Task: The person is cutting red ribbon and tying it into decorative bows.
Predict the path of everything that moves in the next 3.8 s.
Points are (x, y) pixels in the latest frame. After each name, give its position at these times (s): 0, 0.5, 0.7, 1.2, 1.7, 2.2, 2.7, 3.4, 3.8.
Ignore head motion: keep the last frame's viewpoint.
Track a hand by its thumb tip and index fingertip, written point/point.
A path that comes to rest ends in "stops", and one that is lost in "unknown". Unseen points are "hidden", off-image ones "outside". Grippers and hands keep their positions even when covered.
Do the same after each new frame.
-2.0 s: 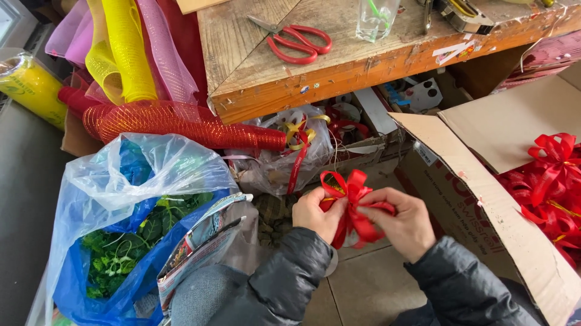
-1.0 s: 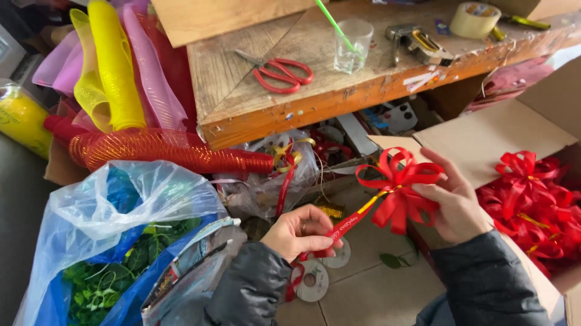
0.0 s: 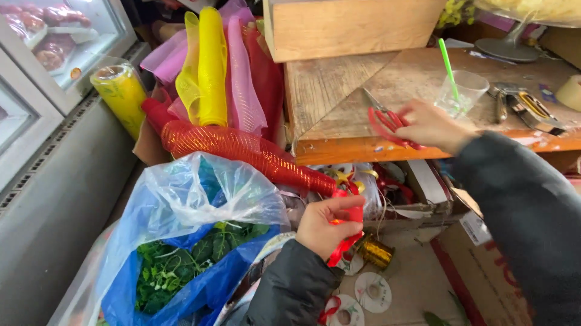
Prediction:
red-handled scissors: (389, 122) (446, 293) (433, 299) (424, 300) (432, 299) (419, 293) (421, 291) (431, 221) (368, 111)
red ribbon bow with gold tie: (347, 226) (380, 227) (383, 236) (387, 235) (378, 230) (364, 208) (386, 221) (354, 225) (362, 221)
left hand: (362, 228)/(363, 198) (387, 243)/(389, 202) (393, 248)/(394, 203) (396, 251)/(396, 204) (389, 243)/(385, 198) (400, 245)/(374, 191) (407, 257)/(384, 200) (354, 208)/(355, 200) (337, 201)/(354, 197)
right hand: (391, 137)/(396, 124) (447, 308)/(420, 273) (451, 316)/(406, 285) (440, 316)/(398, 289) (449, 311)/(401, 287) (443, 292)/(388, 280) (436, 283)/(403, 298) (420, 215)/(434, 207) (362, 113)/(372, 115)

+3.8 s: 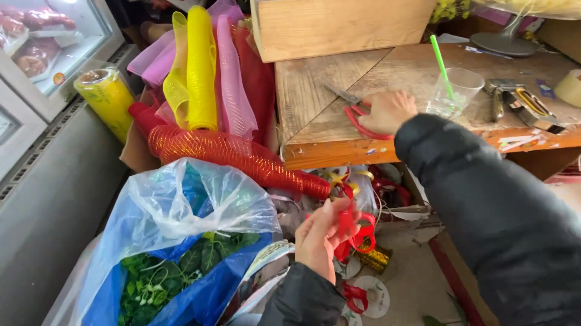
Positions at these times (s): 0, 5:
red-handled scissors: (360, 110) (374, 109)
clear glass with green straw: (453, 93) outside
left hand: (325, 208)/(344, 203) (353, 211)/(351, 206)
right hand: (352, 114)/(363, 115) outside

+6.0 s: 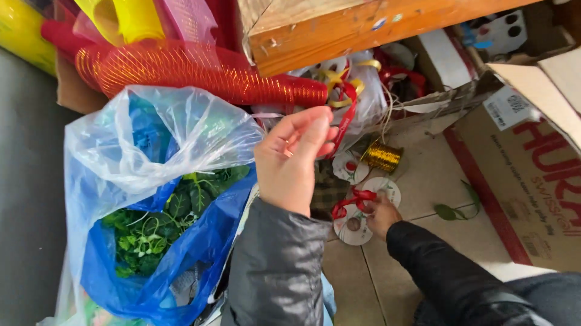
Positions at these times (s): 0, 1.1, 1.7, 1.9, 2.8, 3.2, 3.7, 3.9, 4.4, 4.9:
long red printed ribbon: (354, 202) (487, 188) (416, 166) (445, 132) (424, 186) (465, 169) (471, 175) (463, 186) (420, 155) (430, 158)
left hand: (327, 121)/(324, 110) (380, 169)/(381, 166) (446, 136)/(464, 138) (401, 134)/(412, 128) (437, 180)/(437, 152) (429, 191)/(425, 176) (436, 197)/(433, 181) (438, 203)/(434, 185) (417, 174)/(408, 169) (423, 169)/(426, 168)
right hand: (367, 214)/(366, 205) outside (437, 170)/(434, 153) (517, 125)/(514, 119) (438, 170)/(438, 149) (497, 148)/(482, 137) (503, 152)/(471, 147) (488, 161)/(458, 160) (516, 176)/(514, 154) outside

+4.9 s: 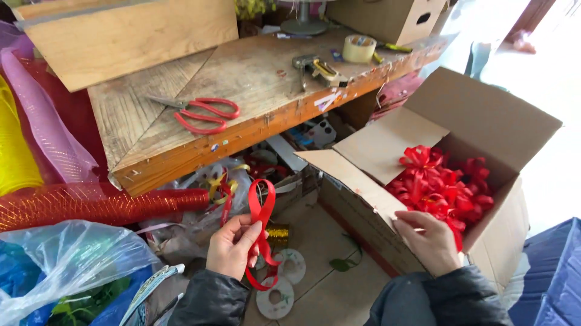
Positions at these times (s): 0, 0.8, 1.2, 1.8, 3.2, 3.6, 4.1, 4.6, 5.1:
long red printed ribbon: (261, 216) (262, 215) (273, 219) (278, 219) (277, 220) (279, 219) (280, 219) (285, 216) (289, 217)
left hand: (261, 224)/(265, 224) (261, 222)/(264, 224) (271, 227)/(273, 227) (272, 229)/(274, 226) (270, 230)/(268, 213) (272, 230)/(266, 211) (273, 228)/(268, 211) (277, 228)/(271, 212) (285, 231)/(273, 212)
right hand: (399, 221)/(399, 215) (313, 201)/(310, 194) (296, 226)/(290, 224) (288, 236)/(285, 232) (294, 227)/(288, 229) (297, 228)/(291, 229) (298, 227)/(292, 228) (296, 228)/(292, 230) (294, 231)/(284, 220)

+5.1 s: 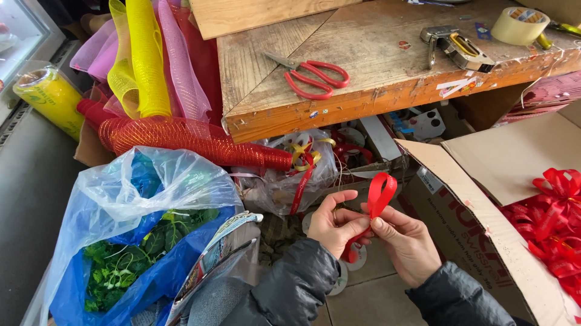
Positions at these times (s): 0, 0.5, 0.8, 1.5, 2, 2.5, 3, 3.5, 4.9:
long red printed ribbon: (375, 206) (395, 205) (569, 178) (371, 257) (364, 270) (378, 222) (379, 226) (383, 226) (392, 227)
left hand: (368, 220)/(358, 196) (385, 238)/(382, 221) (369, 248)/(363, 255) (357, 222)/(354, 239) (376, 239)/(383, 245) (352, 209)/(345, 201) (363, 230)/(362, 205) (367, 232)/(367, 204) (364, 235)/(365, 198)
right hand: (376, 223)/(367, 208) (399, 202)/(397, 195) (553, 171)/(562, 171) (366, 272)/(360, 269) (368, 261)/(361, 257) (377, 223)/(373, 216) (381, 223)/(376, 216) (384, 219)/(379, 216) (380, 228)/(377, 223)

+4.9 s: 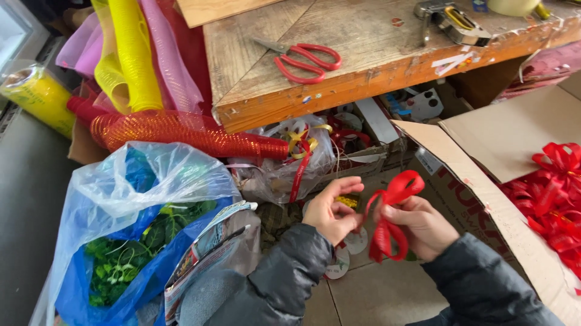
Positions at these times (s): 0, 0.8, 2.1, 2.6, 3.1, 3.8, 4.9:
long red printed ribbon: (390, 210) (389, 211) (384, 203) (390, 198) (524, 178) (378, 241) (393, 201)
left hand: (362, 219)/(362, 182) (356, 207)/(351, 192) (368, 218)/(370, 195) (368, 220)/(362, 180) (343, 221)/(349, 220) (369, 181)/(356, 208) (359, 197)/(346, 178)
right hand: (379, 211)/(375, 207) (383, 217)/(377, 215) (373, 212)/(373, 205) (375, 200)/(376, 199) outside/(579, 148) (371, 280)/(366, 277) (385, 198)/(383, 194)

